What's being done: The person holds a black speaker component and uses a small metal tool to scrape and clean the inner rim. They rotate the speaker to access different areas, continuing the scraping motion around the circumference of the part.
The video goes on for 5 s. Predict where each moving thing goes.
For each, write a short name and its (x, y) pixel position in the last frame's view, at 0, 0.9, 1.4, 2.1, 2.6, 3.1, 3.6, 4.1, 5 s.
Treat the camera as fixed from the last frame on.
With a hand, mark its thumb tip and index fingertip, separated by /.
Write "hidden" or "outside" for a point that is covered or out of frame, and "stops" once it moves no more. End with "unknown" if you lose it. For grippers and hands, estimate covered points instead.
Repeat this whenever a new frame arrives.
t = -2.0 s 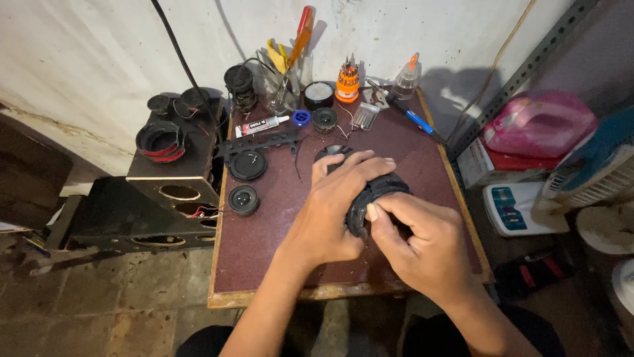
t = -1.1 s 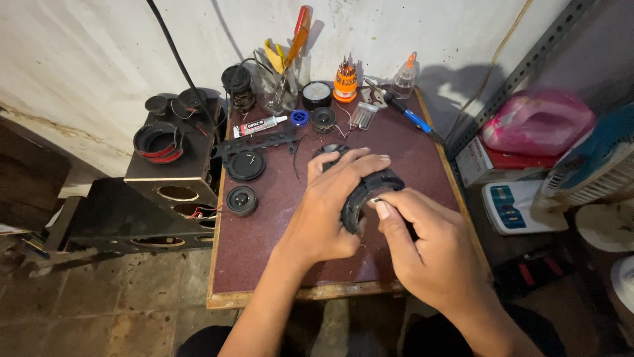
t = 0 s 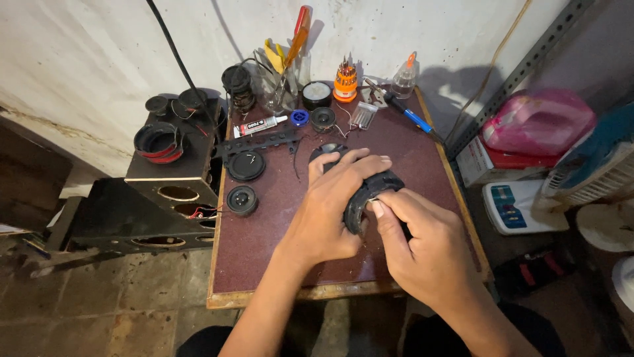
black curved speaker housing: (367, 187) (368, 189) (365, 186) (365, 186) (362, 185) (363, 184) (355, 181) (358, 182) (362, 184)
small metal scraping tool: (375, 199) (374, 201) (374, 202) (372, 200) (372, 198) (364, 206) (372, 201) stops
left hand: (363, 207)/(386, 167) (365, 207)/(387, 169) (359, 211)/(383, 165) (360, 211)/(384, 165) (353, 215)/(382, 165) (363, 209)/(383, 166) (348, 214)/(374, 162) (359, 207)/(378, 165) (356, 211)/(383, 167)
right hand: (382, 205)/(374, 208) (375, 202)/(374, 215) (381, 208)/(369, 211) (383, 208)/(371, 203) (383, 206)/(371, 198) (374, 213)/(363, 214) (373, 208)/(363, 204) (373, 209)/(360, 205) (378, 208)/(365, 209)

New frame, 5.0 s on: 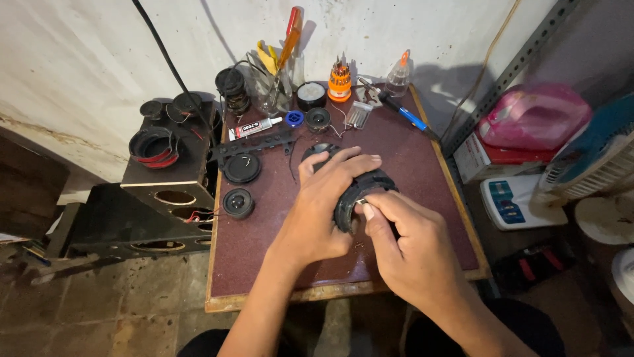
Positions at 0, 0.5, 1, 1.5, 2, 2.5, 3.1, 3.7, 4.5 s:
left hand: (351, 212)/(377, 167) (360, 211)/(373, 165) (356, 211)/(371, 164) (363, 209)/(372, 164) (355, 214)/(377, 166) (352, 215)/(377, 167) (352, 219)/(375, 166) (359, 213)/(375, 165) (365, 215)/(381, 168)
right hand: (372, 208)/(359, 210) (365, 208)/(353, 215) (360, 206)/(349, 215) (362, 204)/(358, 225) (362, 202)/(357, 223) (364, 199)/(359, 223) (371, 200)/(359, 223) (366, 207)/(356, 214) (370, 203)/(363, 218)

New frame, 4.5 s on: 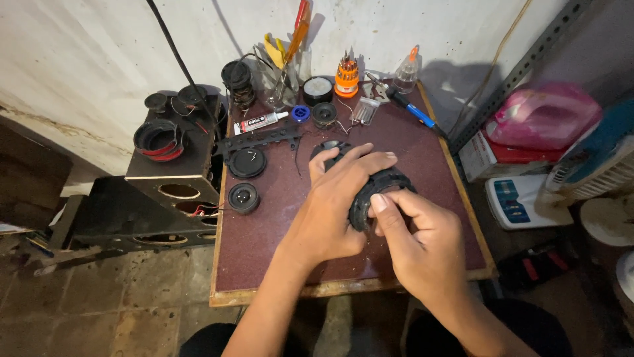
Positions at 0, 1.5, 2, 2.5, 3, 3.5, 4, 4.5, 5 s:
left hand: (373, 211)/(390, 164) (368, 212)/(391, 163) (367, 215)/(388, 161) (367, 211)/(386, 161) (366, 209)/(389, 160) (367, 204)/(390, 164) (370, 204)/(388, 162) (355, 214)/(386, 160) (366, 210)/(389, 161)
right hand: (379, 200)/(371, 215) (385, 195)/(378, 220) (391, 194)/(371, 207) (379, 205)/(371, 213) (380, 202)/(374, 213) (377, 199)/(376, 212) (372, 211)/(372, 215) (386, 202)/(374, 201) (385, 202)/(375, 202)

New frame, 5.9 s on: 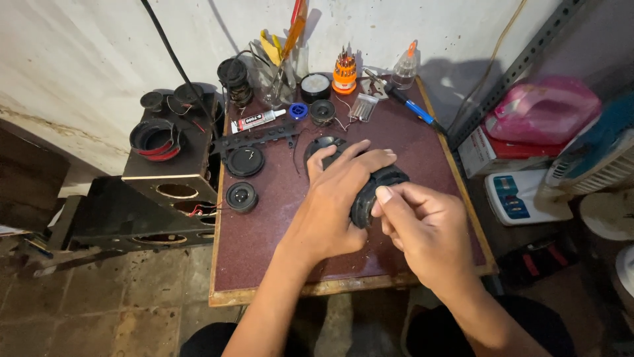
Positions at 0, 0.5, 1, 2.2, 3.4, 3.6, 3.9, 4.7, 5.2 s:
black curved speaker housing: (373, 179) (373, 179) (374, 179) (369, 177) (369, 178) (369, 177) (367, 176) (366, 176) (359, 172)
left hand: (358, 215)/(389, 163) (355, 221)/(388, 161) (356, 223)/(390, 161) (352, 219)/(385, 158) (365, 201)/(387, 160) (364, 203)/(386, 161) (364, 203)/(384, 158) (350, 217)/(382, 157) (344, 216)/(375, 153)
right hand: (382, 193)/(377, 217) (388, 187)/(382, 214) (391, 188)/(386, 213) (388, 199)/(377, 197) (377, 197)/(375, 206) (376, 199)/(376, 206) (372, 208)/(376, 213) (385, 199)/(372, 195) (377, 211)/(379, 209)

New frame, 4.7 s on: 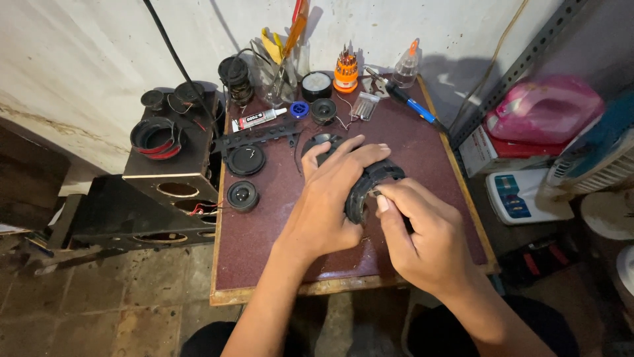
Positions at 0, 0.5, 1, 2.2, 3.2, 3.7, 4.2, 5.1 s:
small metal scraping tool: (376, 192) (376, 191) (375, 191) (387, 192) (372, 196) hidden hidden (398, 194)
left hand: (351, 217)/(384, 156) (345, 215)/(377, 151) (357, 207)/(382, 155) (358, 218)/(389, 162) (353, 212)/(383, 158) (354, 218)/(387, 161) (357, 213)/(388, 163) (367, 210)/(387, 164)
right hand: (387, 199)/(374, 194) (379, 210)/(380, 208) (382, 201)/(370, 196) (397, 193)/(377, 209) (380, 204)/(370, 198) (381, 201)/(373, 203) (380, 200)/(372, 214) (400, 201)/(381, 208)

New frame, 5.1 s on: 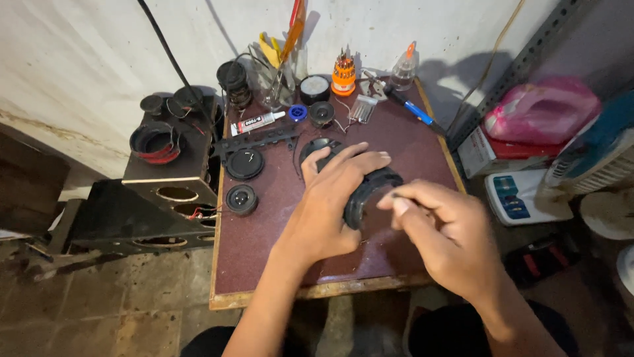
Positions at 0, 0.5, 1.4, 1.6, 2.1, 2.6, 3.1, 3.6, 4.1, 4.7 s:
black curved speaker housing: (368, 181) (377, 189) (402, 166) (402, 165) (400, 168) (397, 165) (374, 192) (369, 197) (385, 216) (383, 214)
small metal scraping tool: (397, 196) hidden hidden hidden hidden hidden hidden hidden (412, 225) (408, 217)
left hand: (366, 213)/(386, 166) (380, 224)/(399, 178) (367, 197)/(366, 188) (366, 200)/(363, 199) (361, 206)/(356, 199) (382, 224)/(370, 196) (403, 236)/(398, 178) (388, 224)/(401, 173) (381, 233)/(414, 186) (384, 231)/(412, 184)
right hand: (399, 204)/(380, 211) (386, 185)/(394, 156) (407, 159)/(423, 154) (406, 161)/(422, 154) (407, 156)/(422, 154) (417, 157)/(420, 150) (386, 194)/(383, 160) (445, 204)/(429, 179) (422, 235)/(413, 228) (414, 230)/(405, 224)

